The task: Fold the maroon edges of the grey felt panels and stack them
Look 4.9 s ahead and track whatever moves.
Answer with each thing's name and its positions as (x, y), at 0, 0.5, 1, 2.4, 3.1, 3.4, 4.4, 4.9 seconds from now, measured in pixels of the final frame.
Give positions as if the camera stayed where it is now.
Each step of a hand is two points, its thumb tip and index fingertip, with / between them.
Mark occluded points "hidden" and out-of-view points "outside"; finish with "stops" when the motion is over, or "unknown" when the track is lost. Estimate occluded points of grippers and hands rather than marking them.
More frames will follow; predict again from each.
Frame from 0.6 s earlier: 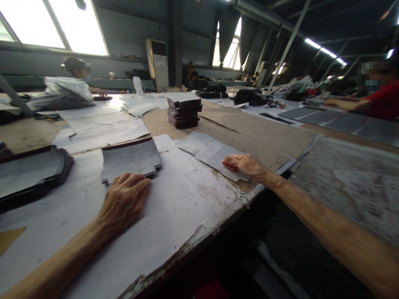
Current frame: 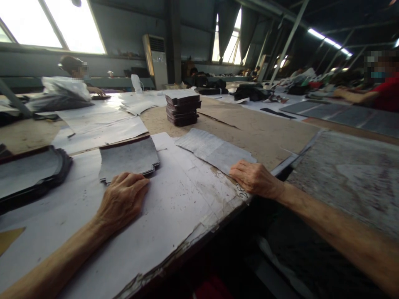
grey felt panel with maroon edge: (229, 158) (216, 148) (219, 153) hidden (173, 204) (138, 219) (111, 235) (94, 239)
left hand: (148, 186)/(150, 183) (146, 186)/(151, 181) (221, 189)/(227, 176) (218, 188)/(216, 172) (163, 191)/(163, 192) (119, 215)/(132, 200) (110, 207)/(122, 200) (107, 213)/(124, 206)
right hand: (233, 176)/(231, 180) (238, 155)/(238, 161) (225, 163)/(227, 169) unknown

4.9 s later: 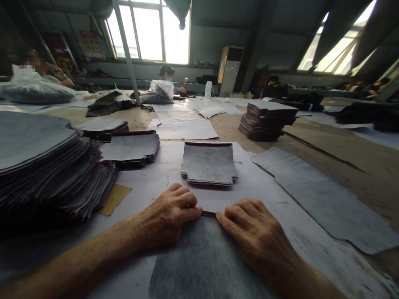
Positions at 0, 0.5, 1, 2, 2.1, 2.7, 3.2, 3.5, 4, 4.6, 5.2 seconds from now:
grey felt panel with maroon edge: (203, 256) (203, 256) (201, 253) (196, 253) (194, 250) (187, 248) (189, 246) (188, 246) (190, 249) (190, 256) (206, 262)
left hand: (189, 214)/(204, 216) (192, 214)/(204, 217) (186, 198)/(198, 187) (178, 204)/(193, 207) (178, 207)/(192, 209) (169, 214)/(183, 217) (155, 221)/(165, 229) (156, 219)/(164, 228) (156, 219)/(165, 227) (168, 206)/(179, 204) (163, 227)/(190, 213)
right hand: (230, 222)/(217, 218) (232, 221)/(214, 219) (230, 225)/(210, 216) (219, 212)/(207, 212) (209, 214)/(195, 212) (195, 215)/(186, 220) (193, 213)/(177, 206) (194, 213)/(174, 205) (197, 211)/(174, 201) (192, 220)/(180, 225) (248, 225)/(231, 222)

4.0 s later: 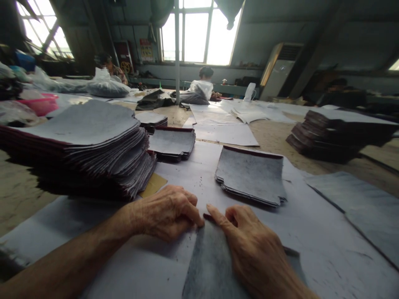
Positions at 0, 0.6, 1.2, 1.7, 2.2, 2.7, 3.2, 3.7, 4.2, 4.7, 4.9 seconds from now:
grey felt panel with maroon edge: (224, 267) (225, 277) (247, 295) (243, 287) outside outside outside outside outside (248, 293) (251, 292)
left hand: (189, 220)/(197, 232) (205, 211)/(216, 213) (196, 231)/(227, 226) (213, 211)/(226, 205) (286, 253)/(298, 262) (277, 251)/(296, 266) (277, 260)/(302, 266) (274, 262)/(295, 269) (248, 247)/(276, 256) (217, 225)/(226, 233) (211, 219)/(216, 224)
right hand: (235, 227)/(210, 208) (228, 235)/(213, 235) (315, 273)/(286, 258) outside/(302, 272) outside/(306, 271) outside/(309, 272) outside/(311, 269) outside/(299, 261) outside/(298, 261) outside/(300, 262) outside/(301, 263)

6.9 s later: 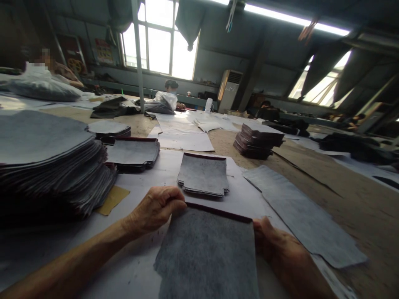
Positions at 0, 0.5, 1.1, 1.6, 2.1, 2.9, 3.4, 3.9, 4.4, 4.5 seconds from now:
grey felt panel with maroon edge: (209, 252) (211, 207) (206, 175) stops
grey felt panel with maroon edge: (313, 224) (313, 224) (313, 224) (313, 224) (313, 224) (324, 221) (327, 221) (328, 223) (325, 218) (324, 216)
left hand: (184, 202)/(182, 208) (160, 164)/(172, 173) (176, 176)/(179, 185) (179, 179)/(184, 187) (190, 203)/(197, 188) (191, 203)/(193, 177) (211, 221)/(224, 208) (292, 256)/(302, 246) (313, 263)/(316, 252) (314, 264)/(313, 256)
right hand: (258, 216)/(242, 232) (234, 199)/(227, 193) (223, 171)/(220, 173) (221, 170)/(223, 177) (224, 174)/(230, 171) (302, 235)/(300, 242) (313, 237)/(308, 240) (308, 237)/(300, 233) (301, 224)/(300, 230) (301, 222)/(303, 231)

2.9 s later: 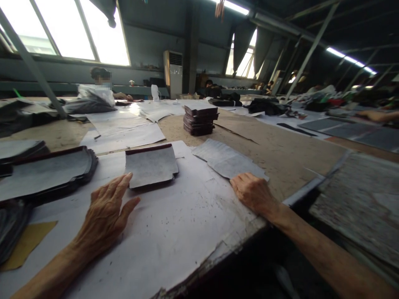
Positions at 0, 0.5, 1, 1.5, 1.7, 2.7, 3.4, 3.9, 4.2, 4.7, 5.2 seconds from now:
grey felt panel with maroon edge: (238, 166) (241, 165) (242, 166) (242, 163) (242, 162) (301, 142) (167, 230) (110, 253) (115, 250) (107, 242) (109, 243)
left hand: (137, 198)/(133, 173) (159, 205)/(168, 188) (225, 199)/(231, 189) (238, 197)/(241, 188) (238, 197)/(239, 192) (237, 194)/(233, 173) (164, 235)/(170, 231) (119, 225)/(125, 205) (138, 220)/(146, 205) (132, 217)/(149, 214) (132, 221)/(148, 220)
right hand: (234, 181)/(235, 187) (239, 179)/(238, 183) (237, 181)/(233, 180) (233, 174)/(234, 178) (233, 172)/(236, 178) (326, 109)/(326, 118) (198, 227)/(191, 230) (171, 238)/(157, 238) (170, 208)/(163, 207) (168, 205)/(161, 209) (164, 211)/(158, 216)

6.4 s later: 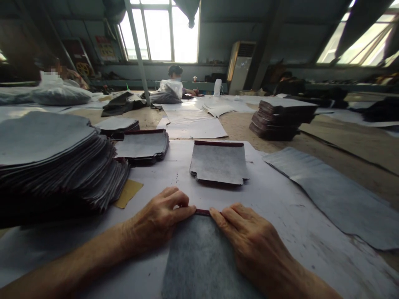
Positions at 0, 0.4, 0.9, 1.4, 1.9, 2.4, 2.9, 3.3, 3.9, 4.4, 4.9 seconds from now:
grey felt panel with maroon edge: (206, 256) (198, 256) (196, 245) (194, 245) (194, 245) (198, 249) (198, 251) (204, 254) (222, 259) (242, 261) (241, 259)
left hand: (183, 208)/(199, 211) (182, 213)/(195, 216) (171, 211)/(186, 208) (164, 238)/(185, 222) (166, 238)/(186, 220) (169, 230)/(185, 228) (171, 227)/(186, 213) (168, 227)/(189, 199) (171, 216)/(182, 201) (247, 221)/(258, 224) (243, 223)/(257, 231)
right hand: (231, 224)/(209, 212) (214, 225)/(200, 218) (208, 218)/(192, 211) (206, 219)/(183, 203) (207, 221)/(181, 206) (210, 213)/(191, 199) (207, 220)/(190, 212) (207, 223)/(193, 219) (293, 241)/(269, 228) (282, 244)/(259, 234) (278, 243)/(258, 233)

